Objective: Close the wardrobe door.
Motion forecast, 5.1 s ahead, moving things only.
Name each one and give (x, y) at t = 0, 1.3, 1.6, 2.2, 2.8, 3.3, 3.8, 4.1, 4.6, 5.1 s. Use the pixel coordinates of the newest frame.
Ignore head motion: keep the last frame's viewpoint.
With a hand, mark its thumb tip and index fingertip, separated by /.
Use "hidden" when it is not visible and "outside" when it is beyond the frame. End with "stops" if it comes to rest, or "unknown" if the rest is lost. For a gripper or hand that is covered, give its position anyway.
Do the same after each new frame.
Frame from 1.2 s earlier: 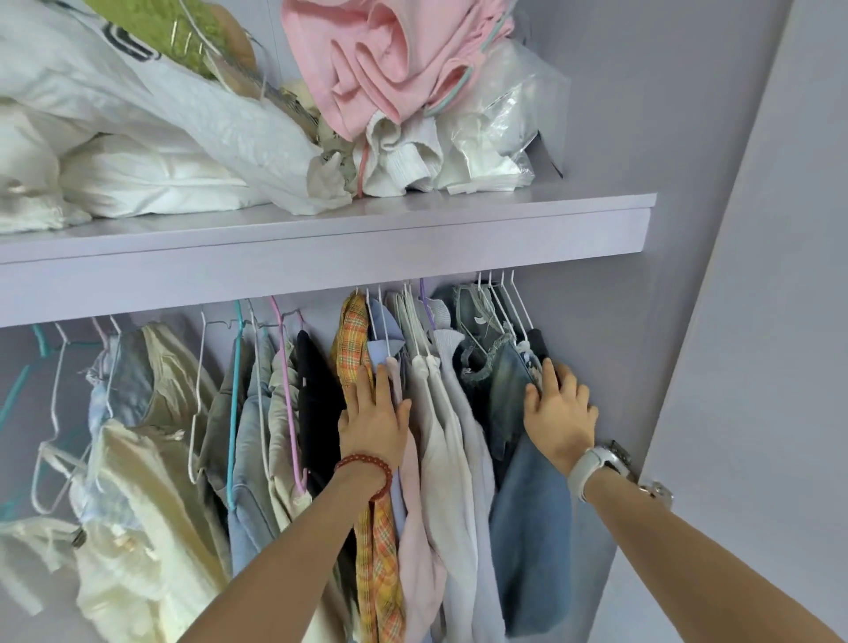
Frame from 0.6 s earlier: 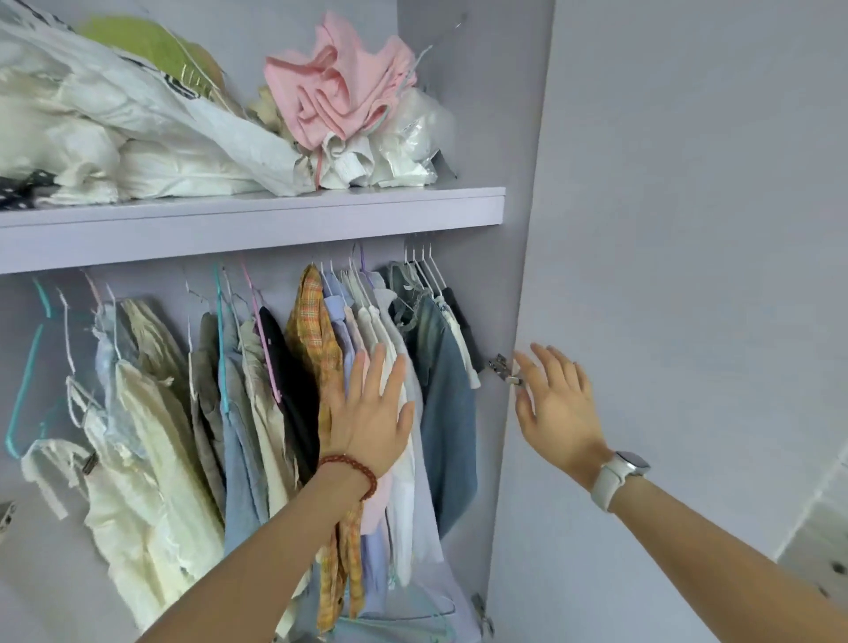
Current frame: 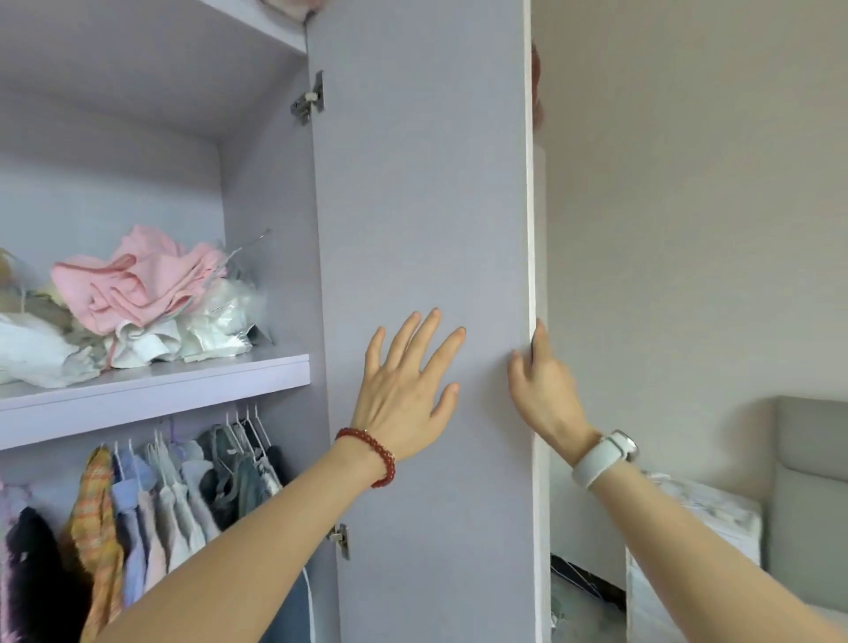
pale wood-grain wardrobe door without handle: (431, 305) (210, 316) (159, 417) stops
left hand: (446, 381)/(452, 333) (8, 406)/(14, 346) outside unknown
right hand: (517, 351)/(538, 316) (108, 450)/(94, 425) (3, 506)/outside unknown

